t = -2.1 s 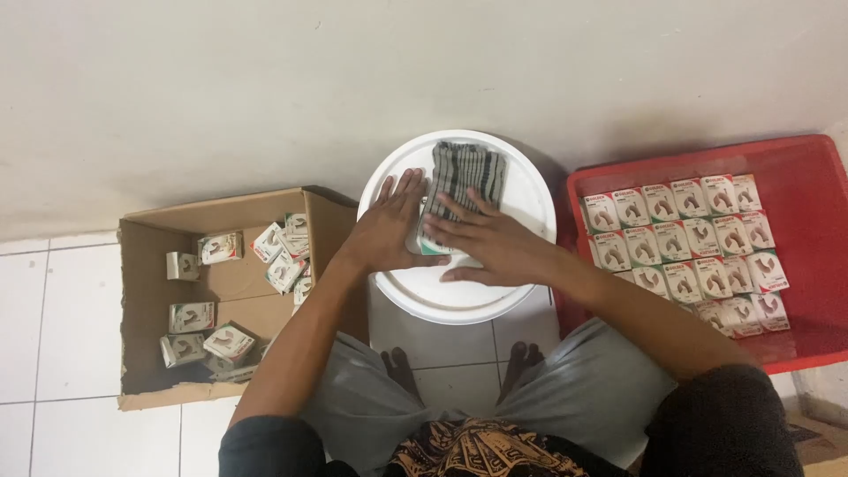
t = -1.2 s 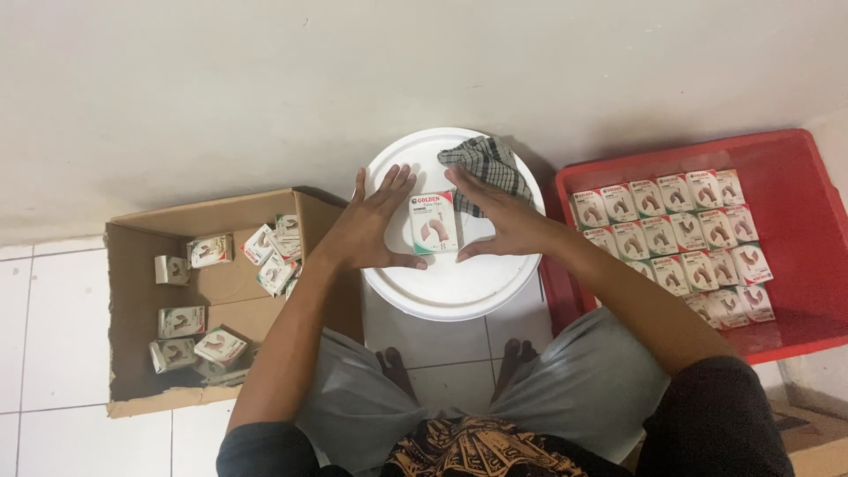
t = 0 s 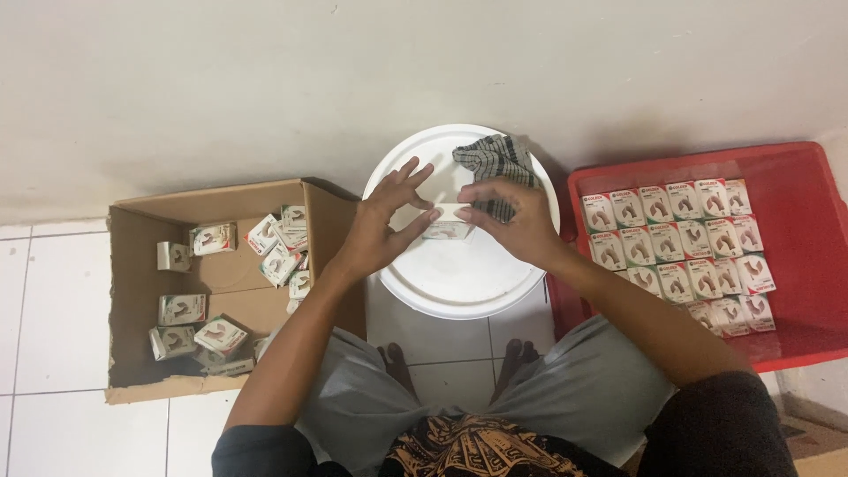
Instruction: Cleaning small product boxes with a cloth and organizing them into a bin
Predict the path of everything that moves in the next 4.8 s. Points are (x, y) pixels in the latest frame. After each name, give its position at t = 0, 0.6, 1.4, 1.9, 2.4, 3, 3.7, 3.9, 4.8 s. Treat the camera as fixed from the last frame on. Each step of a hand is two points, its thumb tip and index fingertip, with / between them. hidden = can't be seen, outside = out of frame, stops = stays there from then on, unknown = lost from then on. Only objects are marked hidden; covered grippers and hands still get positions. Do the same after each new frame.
gray checked cloth: (496, 167) (496, 167) (495, 164) (485, 179) (480, 177) (477, 174) (464, 178) (469, 169) (467, 177)
small white cable clip box: (448, 221) (445, 226) (439, 219) (441, 224) (442, 225) (441, 225) (434, 231) (438, 228) (441, 226)
left hand: (441, 217)/(435, 208) (439, 231)/(427, 232) (437, 263)/(412, 207) (447, 263)/(442, 189) (450, 261)/(438, 183) (448, 264)/(434, 185) (439, 262)/(427, 187) stops
right hand: (462, 212)/(461, 197) (457, 230)/(463, 241) (480, 232)/(467, 201) (462, 243)/(447, 226) (457, 268)/(436, 226) (456, 253)/(441, 200) (439, 269)/(417, 226) (442, 247)/(426, 201) (451, 254)/(436, 203)

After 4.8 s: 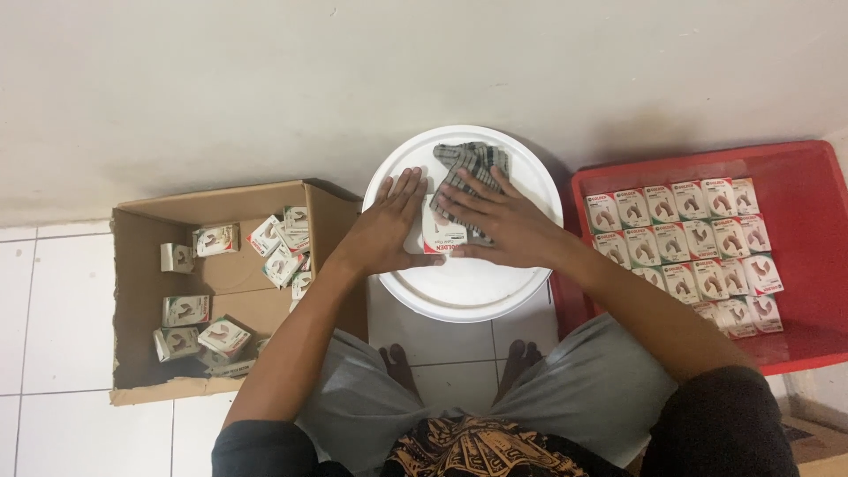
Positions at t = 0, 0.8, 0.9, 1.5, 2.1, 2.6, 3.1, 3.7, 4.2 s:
gray checked cloth: (469, 179) (475, 188) (478, 184) (486, 179) (475, 188) (471, 185) (467, 185) (464, 178) (462, 169)
right hand: (453, 257)/(438, 205) (463, 304)/(438, 244) (462, 287)/(442, 224) (470, 301)/(445, 227) (465, 311)/(435, 245) (461, 302)/(433, 237) (453, 294)/(430, 238) (450, 273)/(431, 212) (444, 259)/(429, 201)

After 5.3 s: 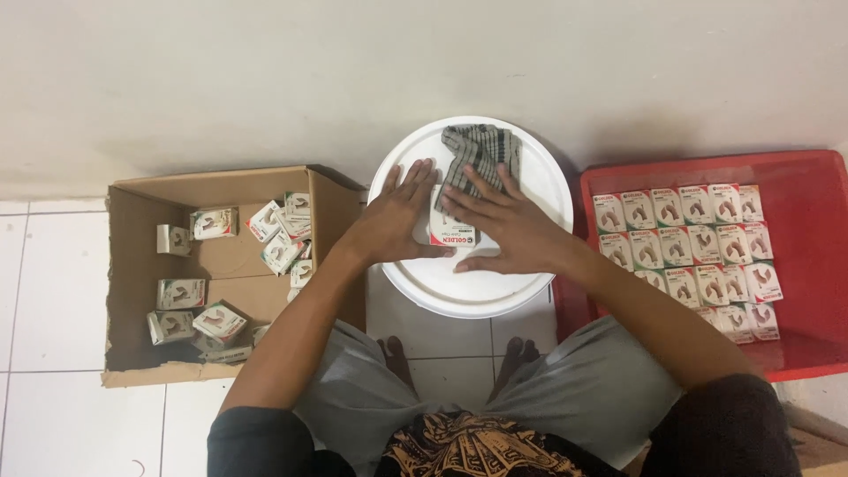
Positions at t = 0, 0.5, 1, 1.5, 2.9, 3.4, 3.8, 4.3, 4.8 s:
gray checked cloth: (480, 162) (492, 157) (504, 165) stops
small white cable clip box: (450, 221) (453, 215) (454, 219) (449, 215) (813, 224) (787, 246) (779, 279) (754, 290) (748, 282)
left hand: (452, 256)/(439, 176) (454, 258)/(440, 174) (454, 270)/(435, 177) (457, 254)/(431, 191) (777, 261)/(798, 185) (768, 273)/(767, 218) (760, 301)/(759, 255) (745, 308)/(745, 266) (743, 306)/(750, 267)
right hand: (458, 273)/(441, 206) (480, 242)/(466, 185) (471, 257)/(463, 184) (466, 253)/(476, 183) (812, 269)/outside (792, 277)/(828, 240) (791, 313)/(807, 273) (770, 322)/(772, 283) (761, 309)/(766, 272)

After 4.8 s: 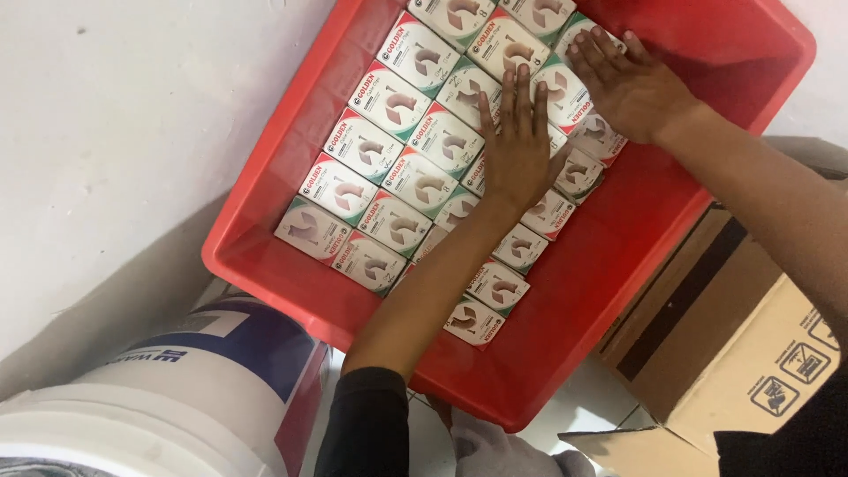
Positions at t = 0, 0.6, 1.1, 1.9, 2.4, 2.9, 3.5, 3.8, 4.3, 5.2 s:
small white cable clip box: (560, 91) (541, 99) stops
left hand: (575, 141)/(543, 80) (535, 215)/(504, 111) outside outside outside outside outside outside outside outside
right hand: (602, 103)/(571, 52) (552, 187)/(554, 67) outside outside outside outside outside outside outside outside

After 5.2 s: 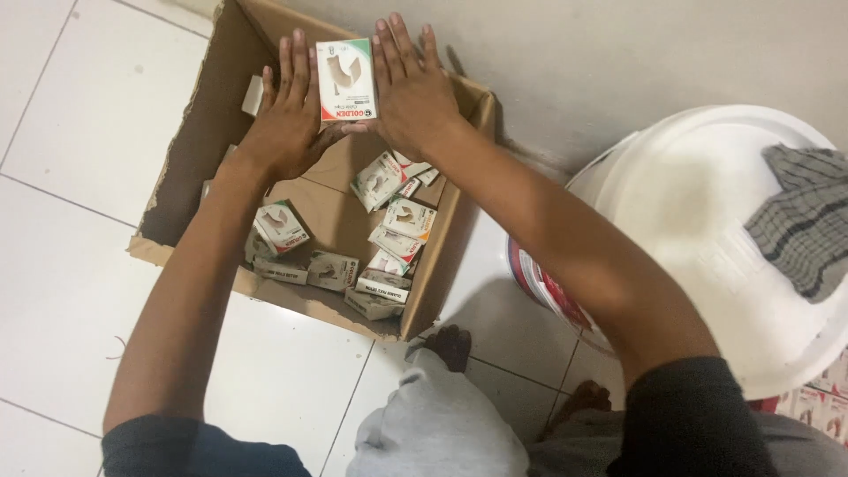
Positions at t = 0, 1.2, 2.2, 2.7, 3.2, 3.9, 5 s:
gray checked cloth: (806, 219) (786, 196) (796, 214) (790, 218) (813, 206) (811, 239) outside
small white cable clip box: (346, 81) (716, 241) (720, 251) (707, 244) (722, 251) hidden (727, 267)
left hand: (353, 124)/(310, 47) (681, 302)/(734, 164) (707, 293)/(758, 173) (715, 298)/(754, 169) (717, 298)/(754, 161) (704, 302)/(766, 188) (717, 311)/(755, 182)
right hand: (341, 133)/(374, 36) (783, 260)/(803, 224) (734, 316)/(761, 241) (722, 329)/(750, 269) (746, 281)/(765, 219) (732, 348)/(740, 294) (752, 304)/(766, 243)

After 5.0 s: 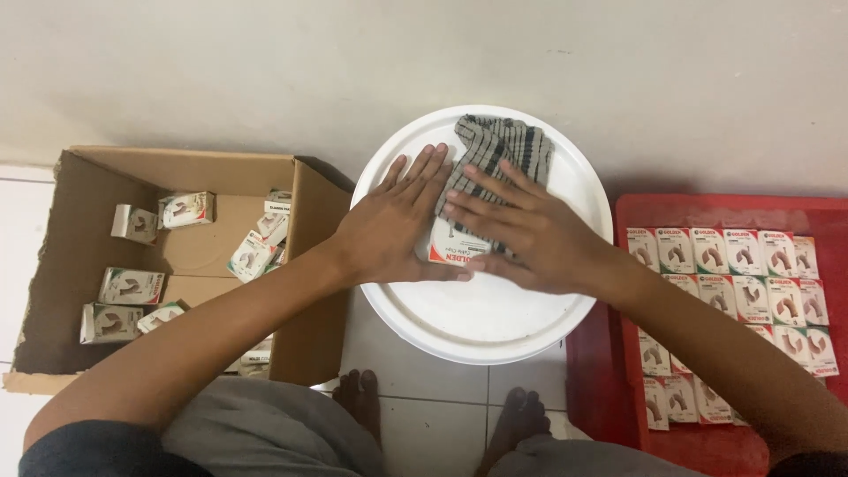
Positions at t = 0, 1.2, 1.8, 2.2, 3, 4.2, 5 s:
gray checked cloth: (498, 170) (528, 159) (532, 173) (532, 173) (532, 173) (500, 164) (506, 170)
small white cable clip box: (457, 238) (467, 225) (471, 218) (479, 226) (467, 236) stops
left hand: (466, 279)/(450, 163) (469, 285)/(460, 160) (454, 257)/(468, 179) (474, 218)/(429, 159) (462, 286)/(451, 179) (464, 284)/(458, 174) (469, 286)/(461, 163)
right hand: (467, 264)/(445, 210) (511, 231)/(497, 178) (485, 255)/(483, 183) (509, 219)/(531, 181) (516, 257)/(503, 205) (482, 247)/(469, 194) (479, 261)/(462, 210)

